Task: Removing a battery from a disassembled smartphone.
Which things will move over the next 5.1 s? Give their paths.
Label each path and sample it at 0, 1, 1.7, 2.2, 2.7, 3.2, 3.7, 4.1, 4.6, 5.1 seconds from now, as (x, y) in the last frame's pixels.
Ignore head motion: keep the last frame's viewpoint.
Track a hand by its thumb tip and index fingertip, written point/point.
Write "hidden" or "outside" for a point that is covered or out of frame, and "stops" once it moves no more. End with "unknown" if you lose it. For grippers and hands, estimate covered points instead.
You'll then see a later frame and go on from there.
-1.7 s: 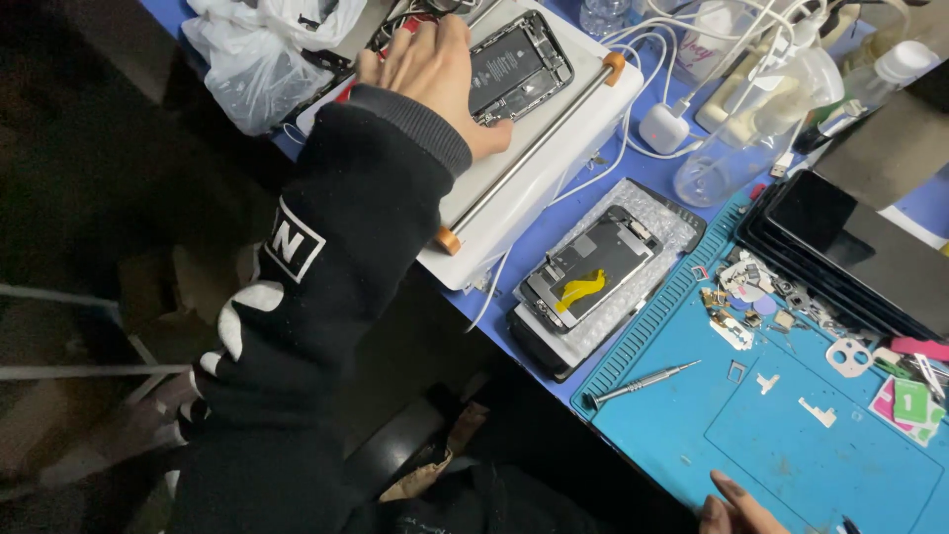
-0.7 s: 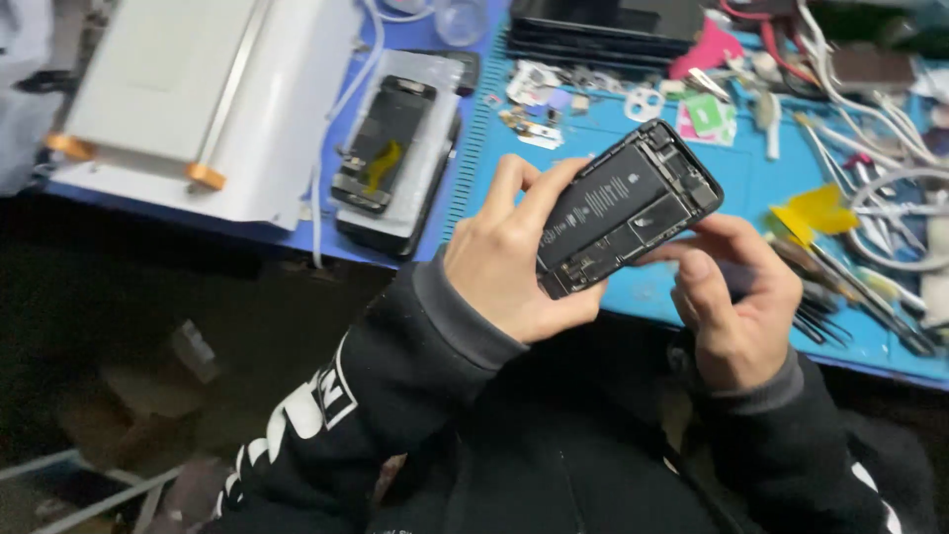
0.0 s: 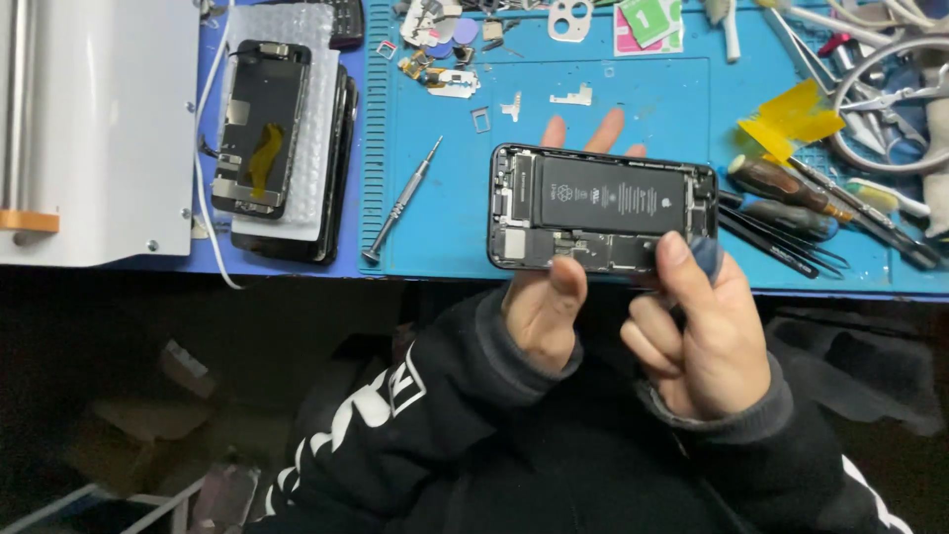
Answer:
opened black smartphone body with battery: (602, 211) (551, 180) (550, 174) (563, 151) (574, 158) (583, 151) (583, 142) (586, 145) stops
thin blue pry card: (706, 260) (648, 138) (635, 133) (625, 143) (632, 140) (645, 149) (658, 166) (668, 170) (669, 181) (670, 190)
left hand: (592, 310)/(553, 141) (502, 126)/(588, 141) (481, 118)/(591, 177) (523, 103)/(575, 100) (543, 124)/(601, 141) (561, 143)/(593, 97) (564, 149)/(592, 92) (563, 154)/(596, 111) stops
right hand: (681, 237)/(658, 260) (631, 139)/(633, 132) (635, 132)/(641, 138) (616, 139)/(631, 148) (611, 137)/(627, 147) (624, 137)/(637, 151) (622, 145)/(629, 149) (623, 145)/(631, 150) (624, 153)/(632, 158) (623, 162)/(632, 169)

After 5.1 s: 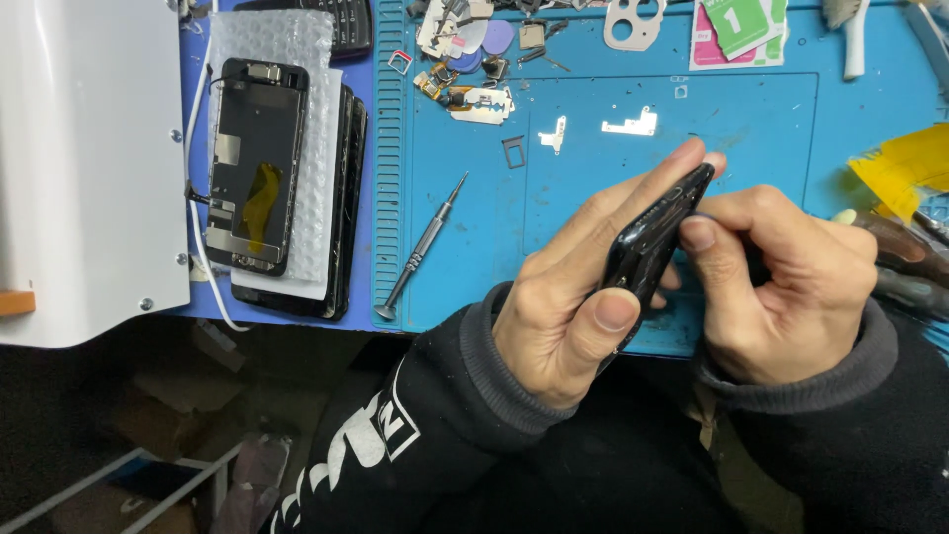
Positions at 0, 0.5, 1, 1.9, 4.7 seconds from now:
opened black smartphone body with battery: (652, 252) (659, 254) (654, 266) (613, 285) (583, 352)
thin blue pry card: (752, 260) (753, 265) (749, 277) (707, 255) (688, 338)
left hand: (617, 303)/(660, 168) (625, 311)/(669, 175) (621, 320)/(668, 174) (578, 254)/(623, 156) (523, 272)/(626, 185)
right hand: (690, 218)/(700, 223) (694, 223)/(697, 232) (691, 236)/(690, 247) (659, 214)/(662, 229) (893, 524)/(833, 432)

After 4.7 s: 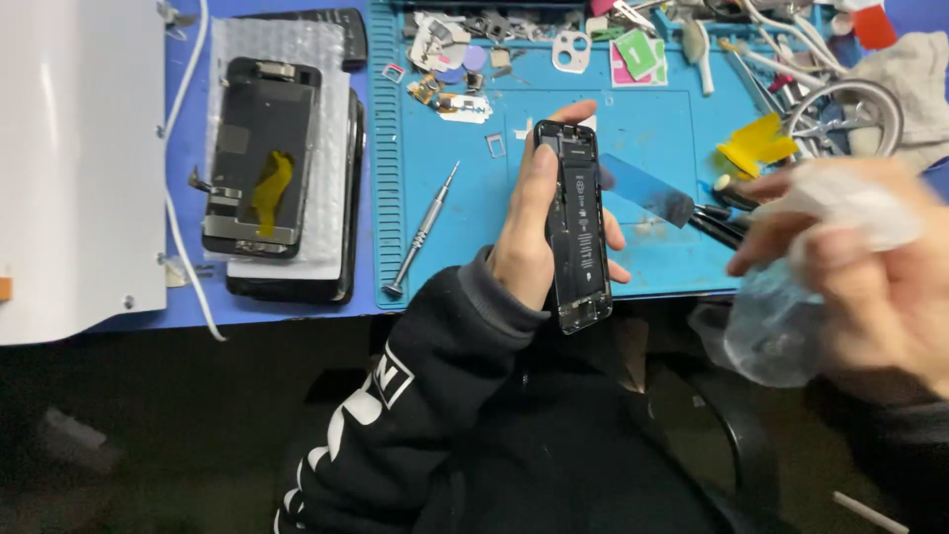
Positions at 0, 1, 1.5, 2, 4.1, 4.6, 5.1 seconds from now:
opened black smartphone body with battery: (575, 225) (610, 247) (605, 243) (599, 236) (618, 243) (621, 231) (631, 206)
thin blue pry card: (647, 190) (639, 199) (646, 204) (644, 202) (675, 218) (679, 210) (707, 171)
clear plastic spray bottle: (801, 289) (696, 288) (716, 299) (726, 293) hidden hidden outside
left hand: (539, 151)/(589, 105) (593, 180)/(640, 136) (587, 169)/(631, 131) (566, 162)/(616, 133) (615, 170)/(650, 118) (610, 180)/(642, 124) (603, 168)/(629, 98)
right hand: (778, 239)/(737, 215) (670, 233)/(667, 235) (692, 232)/(671, 227) (696, 219)/(666, 230) unknown

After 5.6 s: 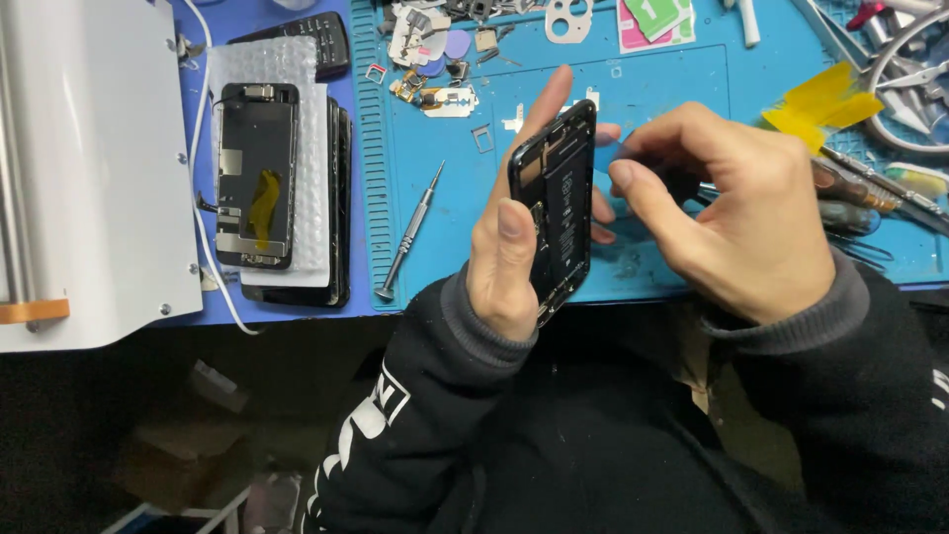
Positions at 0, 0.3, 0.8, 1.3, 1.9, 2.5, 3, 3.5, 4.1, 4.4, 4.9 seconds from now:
opened black smartphone body with battery: (558, 211) (560, 216) (565, 214) (559, 212) (555, 216) (556, 216) (542, 212) (538, 216) (556, 217) stops
thin blue pry card: (664, 174) (652, 172) (645, 183) (640, 195) (637, 207) (637, 222) (620, 223) (625, 225) (634, 208) (644, 202) (642, 190)
left hand: (505, 209)/(546, 98) (518, 202)/(556, 109) (516, 217)/(569, 124) (508, 210)/(560, 125) (503, 217)/(559, 128) (508, 208)/(557, 128) (472, 173)/(533, 124) (464, 155)/(531, 114) (501, 175)/(559, 119) (511, 179)/(565, 118) (503, 175)/(559, 120)
right hand: (623, 167)/(632, 144) (617, 162)/(615, 146) (605, 159)/(613, 159) (595, 158)/(603, 165) (597, 169)/(604, 179) (593, 193)/(603, 200) (587, 197)/(600, 205) (582, 205)/(595, 203) (592, 180)/(603, 191) (599, 172)/(603, 178) (603, 195)/(609, 186)

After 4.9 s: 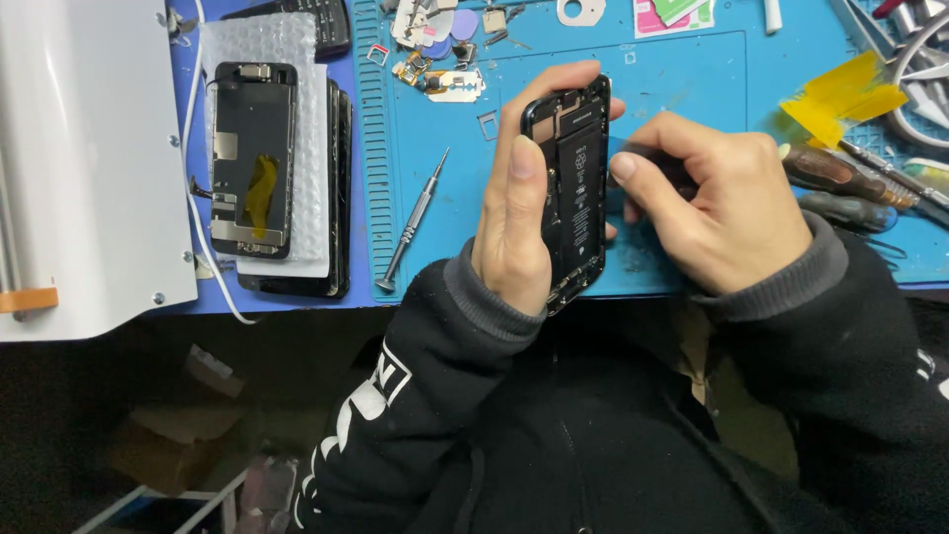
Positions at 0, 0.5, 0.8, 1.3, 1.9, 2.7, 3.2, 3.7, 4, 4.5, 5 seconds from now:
thin blue pry card: (660, 163) (647, 175) (643, 191) (646, 178) (656, 167) (665, 164) (659, 164) (654, 161) (653, 154) (651, 147) (656, 161)
right hand: (618, 169)/(624, 159) (608, 165)/(614, 178) (603, 168)/(611, 185) (606, 147)/(613, 171) (613, 138)/(615, 147) (620, 152)/(622, 152) (620, 147)/(619, 148) (611, 149)/(612, 145) (609, 140)/(611, 135) (607, 138)/(605, 128) (607, 151)/(606, 142)

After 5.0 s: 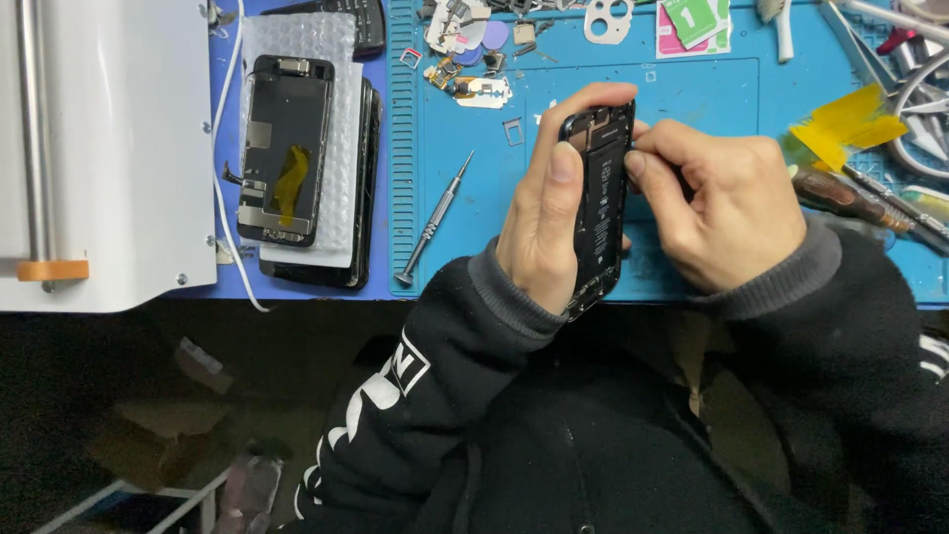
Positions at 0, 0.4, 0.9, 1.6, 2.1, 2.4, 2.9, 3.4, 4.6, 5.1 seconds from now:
right hand: (631, 166)/(629, 158) (634, 168)/(629, 160) (647, 166)/(649, 148) (637, 168)/(639, 168) (629, 169)/(633, 172) (630, 160)/(635, 162) (630, 164)/(637, 172) (638, 162)/(639, 168) (644, 175)/(652, 164) (642, 155)/(643, 140)

